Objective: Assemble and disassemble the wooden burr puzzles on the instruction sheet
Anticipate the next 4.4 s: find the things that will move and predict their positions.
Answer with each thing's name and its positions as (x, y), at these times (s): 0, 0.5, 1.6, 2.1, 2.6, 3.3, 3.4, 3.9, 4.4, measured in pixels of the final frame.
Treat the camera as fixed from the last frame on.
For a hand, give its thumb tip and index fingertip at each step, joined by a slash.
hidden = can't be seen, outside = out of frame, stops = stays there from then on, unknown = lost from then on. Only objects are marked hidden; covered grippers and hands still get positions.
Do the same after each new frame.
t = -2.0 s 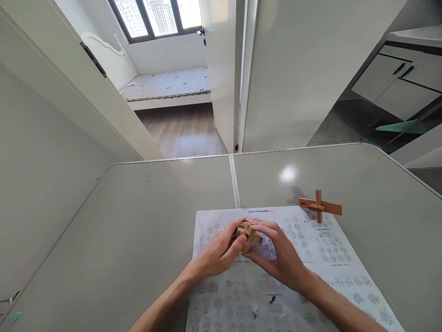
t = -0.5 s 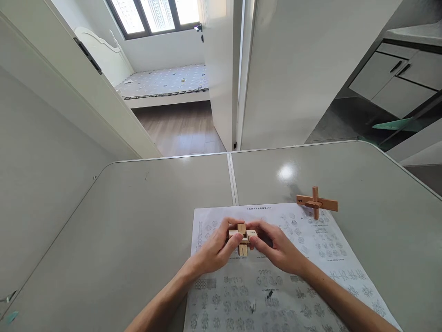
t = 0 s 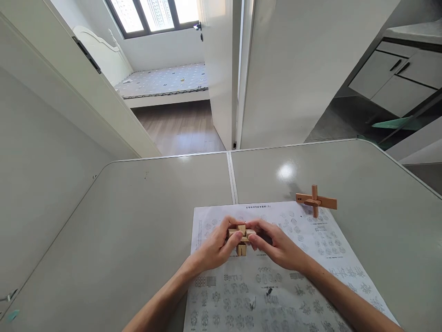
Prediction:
light wooden burr puzzle: (242, 238) (242, 238) (242, 238) (242, 239) (244, 236) (227, 215) (227, 215) (228, 213) (237, 220)
notched wooden puzzle piece: hidden hidden hidden hidden hidden (243, 230) (245, 234) (251, 229) (254, 226)
left hand: (241, 232)/(246, 229) (240, 230)/(243, 228) (242, 233)/(243, 232) (241, 234)/(243, 235) (238, 225)/(246, 231) (238, 229)/(230, 206) (238, 230)/(231, 206) (238, 227)/(231, 207) (249, 237)/(241, 211)
right hand: (250, 235)/(243, 233) (250, 234)/(249, 222) (250, 236)/(250, 228) (250, 235)/(250, 231) (253, 230)/(250, 231) (246, 238)/(245, 220) (243, 247)/(240, 217) (247, 245)/(246, 217) (254, 235)/(251, 214)

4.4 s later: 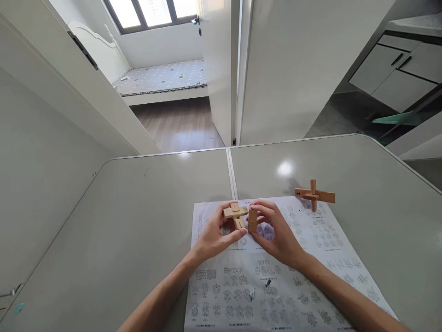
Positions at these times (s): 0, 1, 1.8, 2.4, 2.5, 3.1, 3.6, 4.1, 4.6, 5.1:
light wooden burr puzzle: (235, 215) (239, 221) (239, 222) (240, 224) (240, 224) (240, 224) (241, 226) (239, 224) (238, 224) (245, 230)
left hand: (247, 231)/(239, 206) (250, 241)/(244, 212) (250, 243)/(246, 213) (252, 244)/(244, 213) (253, 244)/(245, 214) (252, 245)/(246, 216) (252, 248)/(247, 217) (253, 244)/(244, 216) (251, 240)/(240, 212) (249, 246)/(245, 217)
right hand: (252, 229)/(250, 209) (251, 231)/(250, 215) (250, 234)/(248, 217) (252, 232)/(248, 206) (253, 233)/(248, 209) (252, 232)/(251, 216) (250, 232)/(250, 216) (250, 237)/(245, 212) (259, 225)/(243, 211) (257, 222)/(241, 222)

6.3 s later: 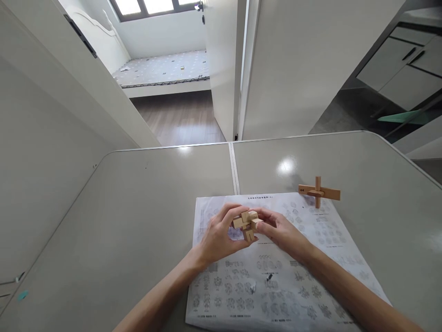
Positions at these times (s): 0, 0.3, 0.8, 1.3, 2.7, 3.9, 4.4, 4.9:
light wooden burr puzzle: (247, 224) (248, 226) (248, 225) (245, 221) (244, 228) (246, 233) stops
left hand: (254, 237)/(251, 210) (253, 236)/(254, 213) (252, 236)/(252, 213) (248, 228)/(245, 211) (259, 242)/(246, 215) (258, 242)/(247, 223) (257, 241)/(246, 221) (253, 239)/(248, 223)
right hand: (252, 224)/(241, 213) (250, 229)/(241, 217) (251, 225)/(246, 215) (241, 230)/(247, 215) (252, 221)/(251, 239) (254, 222)/(253, 245) stops

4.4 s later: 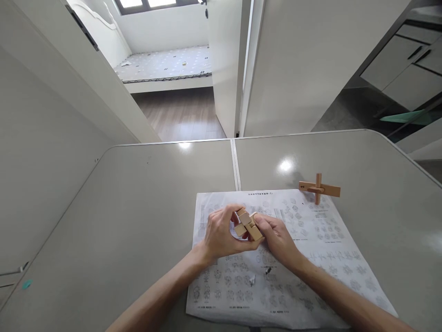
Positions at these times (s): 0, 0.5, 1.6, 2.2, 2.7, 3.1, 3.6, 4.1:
light wooden burr puzzle: (248, 226) (247, 227) (248, 226) (245, 223) (246, 222) (249, 226) (250, 226) (243, 215)
left hand: (256, 235)/(246, 215) (253, 233)/(248, 216) (248, 233)/(251, 219) (252, 227)/(247, 212) (244, 219)/(245, 212) (246, 222)/(249, 219) (247, 220)/(248, 216) (252, 223)/(245, 203)
right hand: (253, 216)/(253, 238) (254, 216)/(253, 237) (247, 227)/(256, 237) (249, 231)/(246, 206) (242, 234)/(249, 224) (242, 235)/(256, 237) (244, 234)/(258, 237) (247, 226)/(258, 209)

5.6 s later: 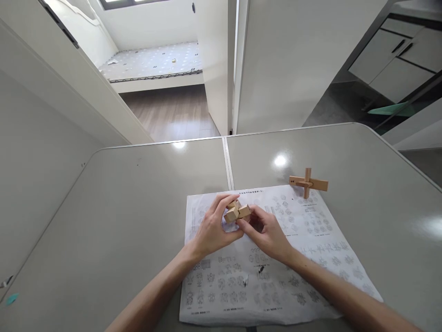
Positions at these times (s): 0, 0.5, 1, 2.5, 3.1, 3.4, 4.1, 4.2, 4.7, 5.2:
light wooden burr puzzle: (237, 213) (233, 210) (237, 217) (262, 187) (278, 183) stops
left hand: (241, 224)/(241, 198) (242, 228)/(241, 200) (247, 238)/(246, 205) (208, 193)/(225, 187) (195, 188)/(205, 184) stops
right hand: (239, 220)/(246, 225) (248, 210)/(246, 206) (246, 216)/(240, 223) (262, 194)/(255, 205) (277, 183)/(273, 185) (279, 183)/(277, 184) (258, 196)/(253, 204) (254, 199)/(249, 208) stops

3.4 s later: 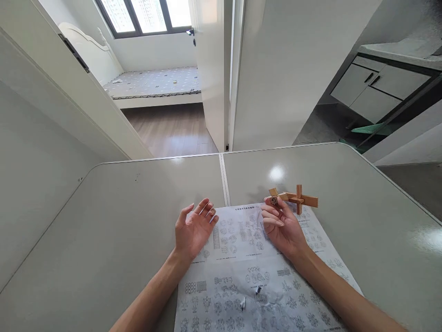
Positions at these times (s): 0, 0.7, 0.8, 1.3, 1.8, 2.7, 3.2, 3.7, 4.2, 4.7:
left hand: (194, 205)/(205, 201) (194, 205)/(204, 202) (195, 205)/(204, 202) (195, 205)/(204, 202) (196, 205)/(205, 202) (195, 206)/(205, 202) (196, 206)/(205, 203) (197, 206)/(206, 202) (198, 206)/(207, 203) (204, 206)/(210, 205)
right hand: (275, 199)/(273, 200) (255, 213)/(250, 221) (252, 216)/(247, 225) stops

